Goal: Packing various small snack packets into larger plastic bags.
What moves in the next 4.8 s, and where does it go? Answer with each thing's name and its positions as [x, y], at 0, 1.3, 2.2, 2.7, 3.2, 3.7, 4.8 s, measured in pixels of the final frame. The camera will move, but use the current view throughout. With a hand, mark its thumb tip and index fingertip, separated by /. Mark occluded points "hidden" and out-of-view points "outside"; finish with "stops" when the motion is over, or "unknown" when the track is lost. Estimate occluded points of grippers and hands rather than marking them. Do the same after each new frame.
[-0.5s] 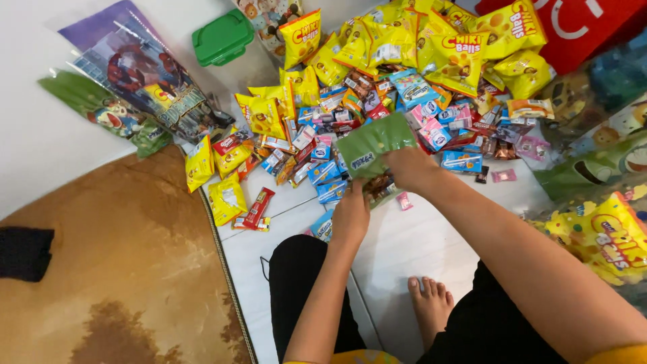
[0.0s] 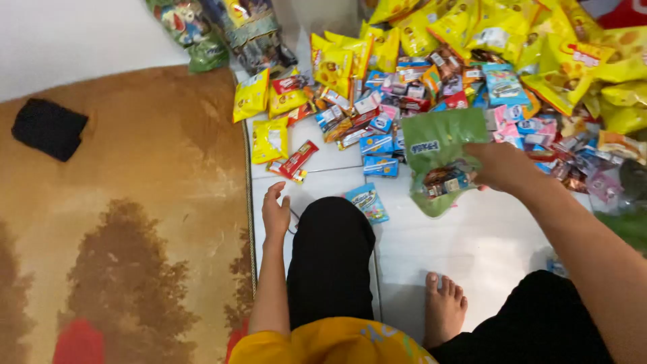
long red snack packet: [298, 159] [335, 150] [445, 190] [449, 189] [444, 190] [445, 189] [454, 188]
orange and yellow wafer packet: [287, 172] [287, 172] [287, 172] [287, 172] [291, 190] [332, 142] hidden
left hand: [288, 198]/[285, 184] [334, 158]/[333, 152] [415, 184]/[421, 178] [305, 186]/[294, 172] [298, 207]/[285, 198] [333, 153]/[323, 141] [441, 180]/[442, 167]
right hand: [482, 180]/[464, 148] [470, 183]/[454, 159] [478, 189]/[458, 165] [479, 186]/[464, 159] [476, 183]/[464, 157] [474, 182]/[460, 159] [472, 182]/[466, 171]

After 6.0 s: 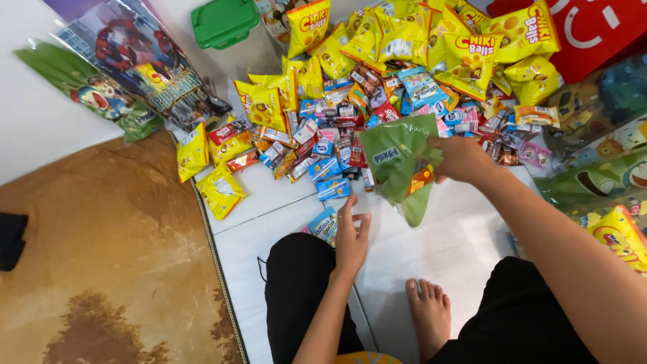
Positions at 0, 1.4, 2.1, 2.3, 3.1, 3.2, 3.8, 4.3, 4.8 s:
orange and yellow wafer packet: [421, 180] hidden [413, 176] [413, 174] [411, 170] [412, 170] [409, 184] [404, 183] [412, 173]
small dark brown snack packet: [368, 179] [368, 179] [368, 179] [368, 179] [363, 177] [364, 178] [409, 161] [403, 166] hidden
left hand: [369, 216]/[356, 196] [416, 155]/[420, 154] [401, 158]/[404, 147] [365, 151]/[370, 140] [356, 186]/[358, 187] [357, 188]/[359, 189] [406, 172]/[400, 171] [383, 195]/[387, 176] [306, 190]/[281, 176]
right hand: [436, 175]/[426, 143] [441, 167]/[427, 140] [423, 168]/[414, 142] [421, 168]/[413, 142] [418, 168]/[407, 142] [419, 167]/[408, 140] [417, 172]/[407, 149] [422, 174]/[408, 148] [435, 170]/[416, 139]

